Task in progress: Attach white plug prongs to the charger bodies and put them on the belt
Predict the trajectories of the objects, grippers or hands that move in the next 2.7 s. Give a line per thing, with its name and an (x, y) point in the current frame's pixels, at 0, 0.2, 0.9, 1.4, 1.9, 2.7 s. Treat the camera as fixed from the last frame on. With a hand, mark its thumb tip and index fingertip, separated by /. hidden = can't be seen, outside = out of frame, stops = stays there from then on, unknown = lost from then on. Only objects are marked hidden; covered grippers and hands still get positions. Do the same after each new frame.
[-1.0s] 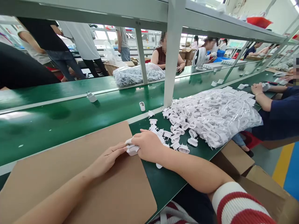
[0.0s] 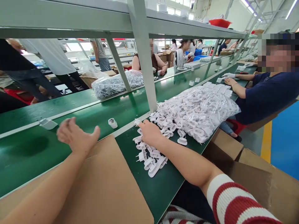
white charger body: (69, 147) (61, 147) stops
white plug prong cap: (62, 145) (52, 145) stops
white charger body: (113, 123) (111, 123) (115, 164) (118, 164) (118, 165) (116, 169)
white plug prong cap: (138, 123) (139, 122) (130, 136) (119, 154) (116, 162) (119, 163)
left hand: (102, 128)/(86, 119) (121, 123)/(110, 121) (128, 165)/(119, 146) (125, 166)/(125, 161) (125, 166)/(125, 162) (124, 167)/(124, 166)
right hand: (145, 135)/(139, 129) (145, 137)/(140, 131) (127, 138)/(128, 137) (117, 158)/(120, 149) (119, 159)/(115, 161) (124, 158)/(119, 161)

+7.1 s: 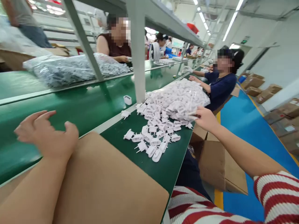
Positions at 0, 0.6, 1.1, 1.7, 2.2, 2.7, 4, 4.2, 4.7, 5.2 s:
white charger body: (128, 100) (128, 100) (128, 100) (128, 100) (94, 114) (116, 159) (117, 164) (117, 164) (115, 164) (87, 129)
white plug prong cap: (125, 114) (125, 114) (125, 116) (129, 119) (131, 127) (128, 142) (111, 165) (113, 164) (113, 162) (84, 124)
left hand: (75, 126)/(60, 112) (78, 124)/(71, 116) (83, 125)/(82, 117) (81, 123)/(78, 117) (98, 119)/(95, 116) (121, 161)/(118, 155) (123, 164)/(121, 165) (123, 164)/(119, 167) (122, 163)/(118, 169) (95, 131)/(88, 129)
right hand: (194, 115)/(193, 117) (179, 146)/(183, 125) (136, 123)/(125, 123) (131, 120)/(126, 116) (128, 129)/(128, 126) (126, 142)/(125, 136) (116, 158)/(101, 166) (116, 158)/(104, 165) (116, 159)/(114, 162) (136, 133)/(122, 129)

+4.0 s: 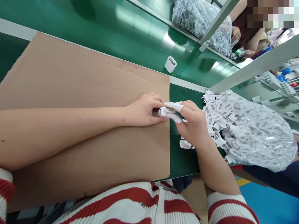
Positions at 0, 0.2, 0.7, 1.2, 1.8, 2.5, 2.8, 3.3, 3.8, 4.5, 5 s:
white charger body: (161, 113) (161, 113) (160, 111) (169, 70) (157, 57) (157, 57) (157, 57) (157, 57) (157, 57) (157, 57) hidden
white plug prong cap: (165, 111) (164, 111) (163, 109) (172, 64) (158, 48) (158, 48) (158, 48) (158, 48) (158, 48) hidden hidden
white charger body: (171, 64) (171, 64) (171, 64) (171, 64) (141, 49) (178, 110) (173, 112) (174, 112) (166, 113) (166, 113) (162, 115)
white plug prong cap: hidden hidden hidden hidden (200, 104) (188, 109) (188, 102) (178, 106) (168, 109) (167, 110) (165, 111)
left hand: (168, 119)/(165, 117) (168, 119)/(162, 117) (169, 118)/(161, 117) (174, 77)/(170, 71) (154, 63)/(132, 36) (169, 118)/(170, 100) (167, 126)/(165, 102) (170, 120)/(166, 110) (168, 117)/(160, 114) (168, 117)/(160, 115) (168, 117)/(157, 115)
right hand: (174, 111)/(164, 105) (172, 111)/(163, 105) (170, 111)/(166, 111) (189, 110)/(184, 95) (184, 104)/(190, 92) (181, 105)/(181, 99) (180, 101)/(183, 94) (177, 107)/(175, 100) (174, 108)/(169, 102) (176, 108)/(169, 107) (177, 109)/(168, 108)

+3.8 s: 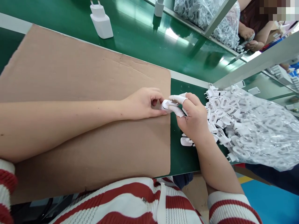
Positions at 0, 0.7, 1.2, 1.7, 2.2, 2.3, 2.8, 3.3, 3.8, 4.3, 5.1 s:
white charger body: (164, 108) (164, 108) (163, 109) (164, 109) (161, 110) (162, 109) (170, 107) (174, 109) (175, 99) (156, 40) (130, 31)
white plug prong cap: (167, 104) (167, 105) (165, 106) (167, 105) (164, 107) (164, 107) (172, 105) (175, 104) (174, 93) (155, 32) (127, 17)
white charger body: hidden hidden hidden hidden (219, 75) (219, 75) (219, 75) (219, 75) (219, 75) (219, 75) (184, 89)
white plug prong cap: hidden hidden hidden hidden hidden hidden hidden hidden (190, 112) (191, 104) (201, 97)
left hand: (169, 113)/(161, 110) (169, 114)/(160, 111) (169, 113)/(157, 111) (170, 113)/(158, 111) (169, 113)/(160, 111) (169, 113)/(160, 111) (170, 113)/(161, 109) (171, 113)/(166, 108) (171, 102)/(167, 96) (156, 46)/(146, 27) (180, 94)/(181, 83)
right hand: (175, 103)/(170, 98) (177, 104)/(169, 102) (178, 105)/(169, 104) (177, 102)/(172, 99) (174, 104)/(167, 101) (175, 103)/(167, 101) (177, 107)/(170, 104) (183, 108)/(181, 85) (201, 109)/(190, 98) (190, 109)/(189, 98) (196, 98)/(197, 90)

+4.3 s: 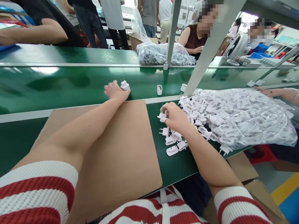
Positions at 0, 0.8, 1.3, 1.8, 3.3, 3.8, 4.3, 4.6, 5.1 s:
white charger body: (125, 88) (106, 91) (106, 91) (106, 91) (106, 91) hidden hidden hidden hidden
white plug prong cap: (124, 83) (103, 85) (103, 85) (103, 85) hidden hidden hidden hidden hidden
white charger body: (159, 90) (148, 109) (138, 128) (135, 129) (136, 129) stops
white plug prong cap: (163, 116) (160, 110) (144, 125) stops
left hand: (130, 89)/(120, 82) (153, 113)/(152, 105) (150, 130)/(148, 127) (150, 130)/(147, 130) (149, 131)/(149, 128) (149, 130)/(148, 129) (146, 131)/(148, 130) (148, 131)/(148, 131) (148, 132)/(146, 132)
right hand: (166, 120)/(161, 112) (159, 111)/(159, 106) (151, 124)/(144, 121) (150, 123)/(146, 127) (152, 124)/(150, 127) (153, 120)/(150, 127) (153, 120)/(149, 126) (154, 121)/(151, 126) (155, 124)/(152, 127)

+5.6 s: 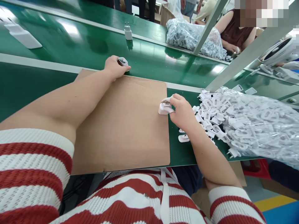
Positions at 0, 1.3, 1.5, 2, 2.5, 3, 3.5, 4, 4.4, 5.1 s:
white charger body: (163, 111) (160, 110) (161, 109) (164, 111) (166, 111) (148, 64) (143, 65) stops
white plug prong cap: (164, 106) (162, 107) (162, 107) (166, 108) (168, 108) (148, 59) (142, 58) stops
white charger body: (123, 62) (140, 94) (140, 94) (140, 94) (140, 94) (140, 94) (140, 95) (152, 103) (151, 104) (160, 107)
white plug prong cap: hidden hidden hidden hidden (180, 119) (184, 118) (177, 99) (176, 98) (174, 100) (163, 102)
left hand: (138, 66)/(125, 60) (166, 115)/(164, 112) (167, 115)/(164, 113) (168, 114)/(169, 114) (170, 116)/(171, 110) (156, 66)/(147, 61) (145, 97)/(150, 83) (160, 100)/(157, 98) (158, 109)/(161, 99) (164, 113)/(163, 107)
right hand: (174, 111)/(166, 108) (172, 110)/(171, 114) (171, 110)/(169, 111) (170, 113)/(167, 109) (174, 113)/(170, 104) (189, 120)/(178, 114) (175, 101)/(177, 95) (174, 100)/(176, 95) (171, 103)/(175, 92) (167, 104)/(163, 99)

